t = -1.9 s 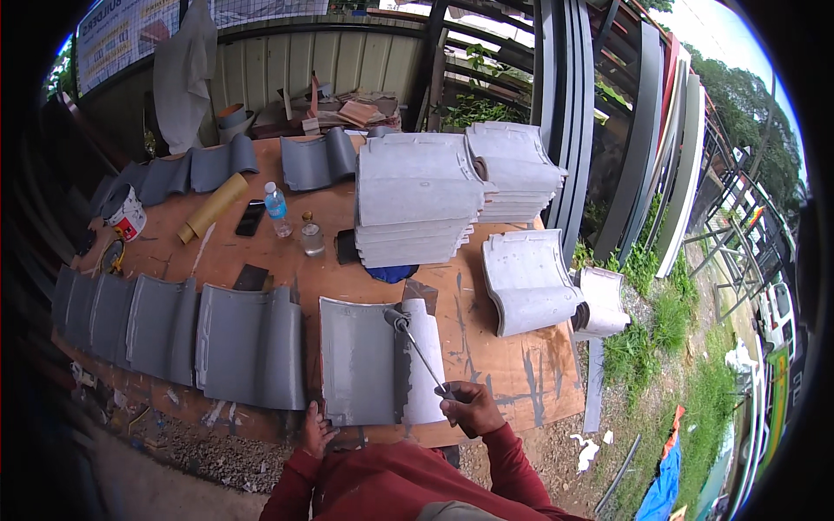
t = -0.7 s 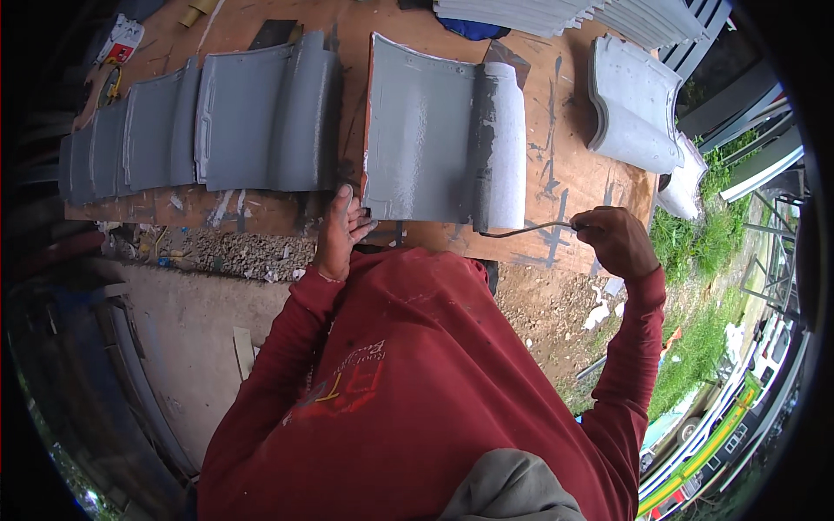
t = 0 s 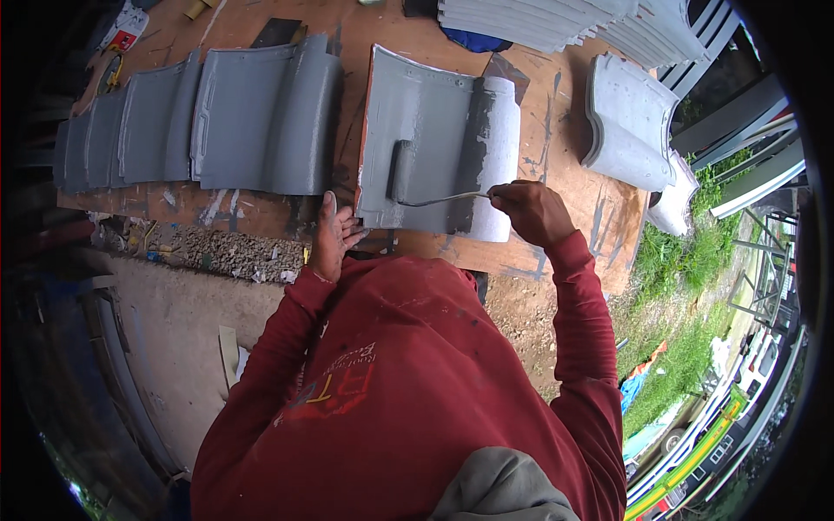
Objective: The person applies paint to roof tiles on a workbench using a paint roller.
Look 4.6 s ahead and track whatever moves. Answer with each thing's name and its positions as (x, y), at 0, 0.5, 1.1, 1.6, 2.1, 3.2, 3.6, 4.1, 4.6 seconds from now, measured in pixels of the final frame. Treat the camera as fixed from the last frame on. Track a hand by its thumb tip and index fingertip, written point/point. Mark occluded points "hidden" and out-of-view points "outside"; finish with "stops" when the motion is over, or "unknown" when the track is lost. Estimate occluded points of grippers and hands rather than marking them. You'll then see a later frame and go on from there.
small paint roller: (440, 199) (486, 172) (501, 143) (501, 142) (484, 155) (474, 250) (539, 251) (507, 235) (510, 127)
right hand: (506, 203)/(502, 198) (539, 174)/(535, 172) (551, 143)/(549, 143) (550, 142)/(548, 142) (543, 163)/(541, 160) (529, 255)/(529, 252) (579, 291)/(581, 282) (498, 283)/(495, 269) (495, 162)/(495, 159)

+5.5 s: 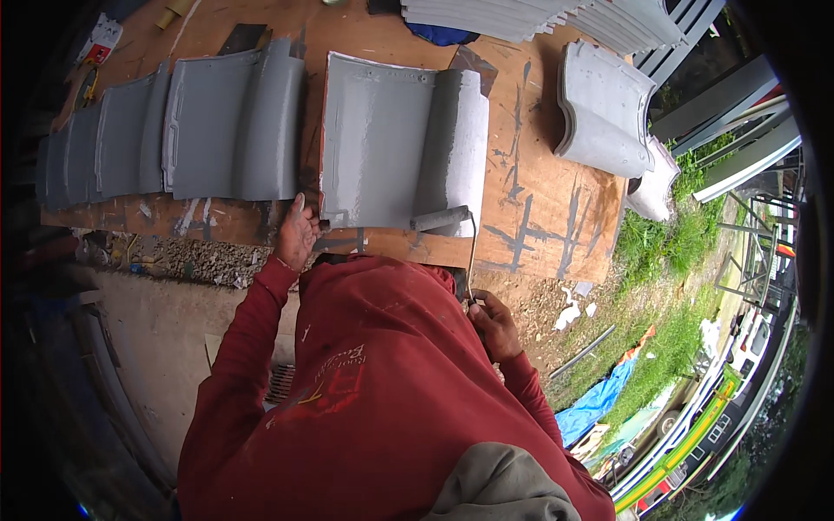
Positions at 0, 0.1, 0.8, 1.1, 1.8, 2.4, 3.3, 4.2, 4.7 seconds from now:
small paint roller: (472, 254) (477, 209) (481, 242) (481, 223) (480, 221) (495, 137) (491, 123) (472, 222) (479, 234)
left hand: (295, 195)/(327, 200) (296, 192)/(327, 198) (295, 200)/(328, 205) (292, 196)/(325, 201) (284, 199)/(310, 200) (289, 196)/(317, 195) (293, 191)/(320, 196) (281, 193)/(303, 194) (275, 207)/(310, 208)
right hand: (474, 301)/(468, 291) (475, 255)/(466, 246) (482, 289)/(472, 281) (481, 271)/(469, 262) (483, 259)/(469, 258) (493, 167)/(478, 168) (498, 148)/(481, 151) (487, 274)/(479, 267) (519, 267)/(511, 263)

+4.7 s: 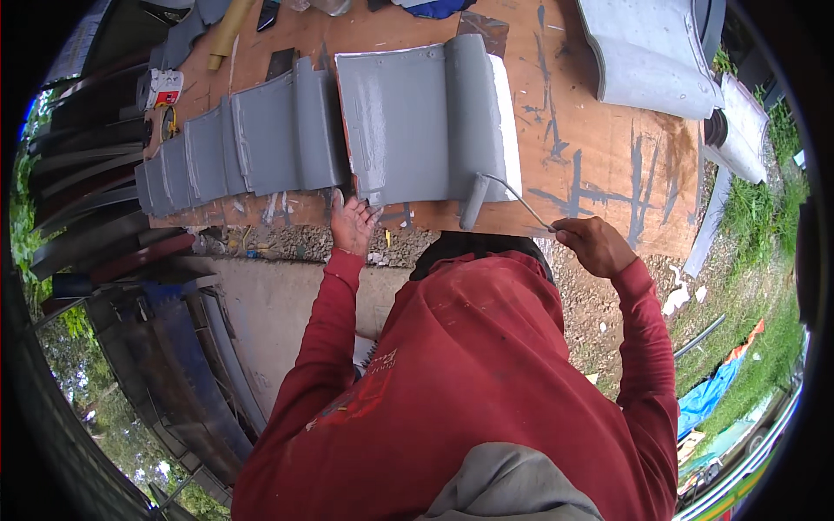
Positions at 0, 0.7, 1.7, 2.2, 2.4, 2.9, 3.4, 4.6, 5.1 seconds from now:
small paint roller: (517, 198) (521, 174) (577, 193) (544, 150) (529, 92) (526, 87) (547, 131) (558, 155) (557, 163)
left hand: (332, 192)/(368, 189) (331, 203)/(371, 203) (364, 198)/(369, 201) (360, 200)/(360, 208) (360, 201)/(359, 210) (361, 203)/(361, 216) (359, 205)/(358, 217) (353, 206)/(354, 212) (352, 204)/(352, 214)
right hand: (563, 233)/(559, 228) (565, 199)/(565, 200) (587, 230)/(570, 226) (554, 199)/(551, 187) (536, 144)/(534, 136) (534, 139)/(532, 134) (563, 178)/(557, 173) (580, 195)/(573, 198) (580, 207)/(575, 211)

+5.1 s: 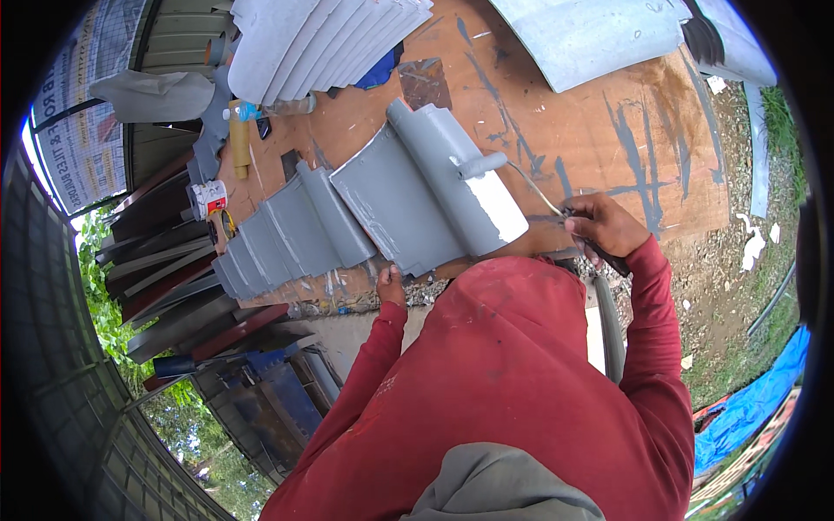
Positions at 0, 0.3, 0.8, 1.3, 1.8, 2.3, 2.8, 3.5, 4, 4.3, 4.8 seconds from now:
small paint roller: (532, 186) (539, 199) (570, 264) (519, 177) (569, 264) (529, 192) (564, 250) (551, 238) (525, 191) (574, 257) (578, 258)
curved roof tile with grey paint: (426, 190) (424, 188) (426, 185) (425, 185) (429, 182) (429, 182) (431, 179) (440, 178) stops
left hand: (393, 265)/(397, 272) (391, 261)/(399, 266) (390, 260)/(398, 261) (392, 259)/(398, 260) (393, 261)/(399, 262) (393, 258)/(398, 257) (398, 258)/(402, 258) (405, 256)/(409, 258) (405, 255)/(409, 255) (403, 255)/(409, 256) (402, 257)/(416, 260)
right hand: (569, 224)/(567, 229) (570, 231)/(567, 235) (606, 300)/(595, 294) (548, 220)/(541, 213) (594, 309)/(591, 290) (555, 253)/(548, 236) (586, 302)/(584, 281) (572, 290)/(569, 270) (551, 248)/(549, 228) (594, 313)/(594, 293) (599, 306)/(596, 288)

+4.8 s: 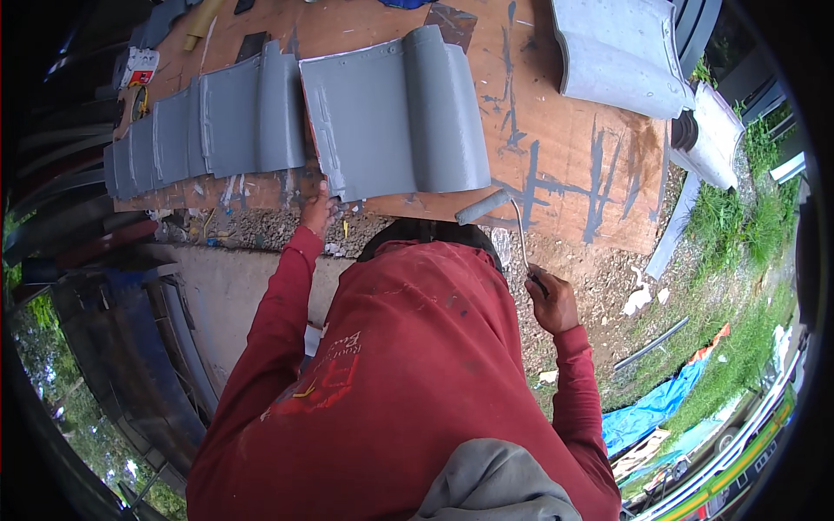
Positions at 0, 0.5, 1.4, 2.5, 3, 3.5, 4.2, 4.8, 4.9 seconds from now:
small paint roller: (521, 232) (442, 179) (534, 185) (498, 181) (459, 156) (444, 153) (557, 184) (550, 193) (542, 181)
curved roof tile with grey paint: (395, 121) (393, 120) (388, 115) (390, 103) (390, 94) stops
left hand: (324, 182)/(333, 193) (321, 179)/(331, 185) (319, 182)/(337, 186) (266, 157)/(298, 157) (261, 133)/(293, 134) (259, 128)/(292, 131) (255, 131)/(289, 131) (249, 124)/(288, 127) (249, 122)/(289, 124)
right hand: (531, 280)/(531, 264) (491, 208)/(488, 196) (567, 218)/(567, 212) (532, 252)/(533, 229) (531, 212)/(527, 190) (519, 205)/(517, 185) (567, 238)/(570, 219) (546, 251)/(551, 239) (542, 242)/(546, 228)

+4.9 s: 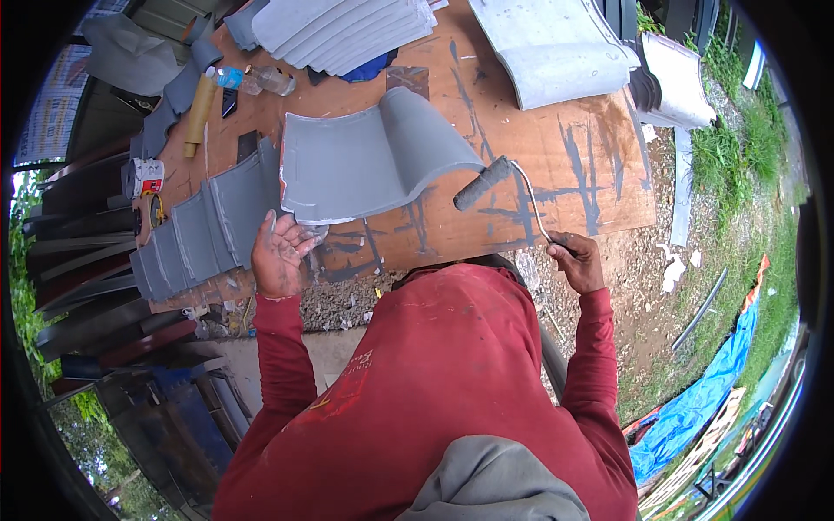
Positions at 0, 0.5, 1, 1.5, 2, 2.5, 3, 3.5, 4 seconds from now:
small paint roller: (530, 195) (498, 169) (364, 183) (371, 184) (343, 187) (336, 197) (337, 177) (379, 223) (408, 248)
curved roof tile with grey paint: (374, 159) (361, 160) (359, 156) (353, 154) (357, 151) (359, 151) (366, 159) (375, 178) (379, 182)
left hand: (264, 214)/(298, 210) (255, 211)/(309, 207) (235, 213)/(307, 199) (239, 218)/(300, 200) (260, 217)/(310, 191) (266, 215)/(303, 188) (283, 233)/(327, 213) (304, 261)/(358, 247) (312, 264)/(365, 251)
right hand: (548, 250)/(549, 236) (546, 217)/(539, 197) (431, 229)/(425, 210) (440, 237)/(433, 219) (420, 238)/(405, 211) (415, 236)/(397, 211) (385, 231)/(383, 213) (422, 263)/(416, 250) (459, 269)/(454, 263)

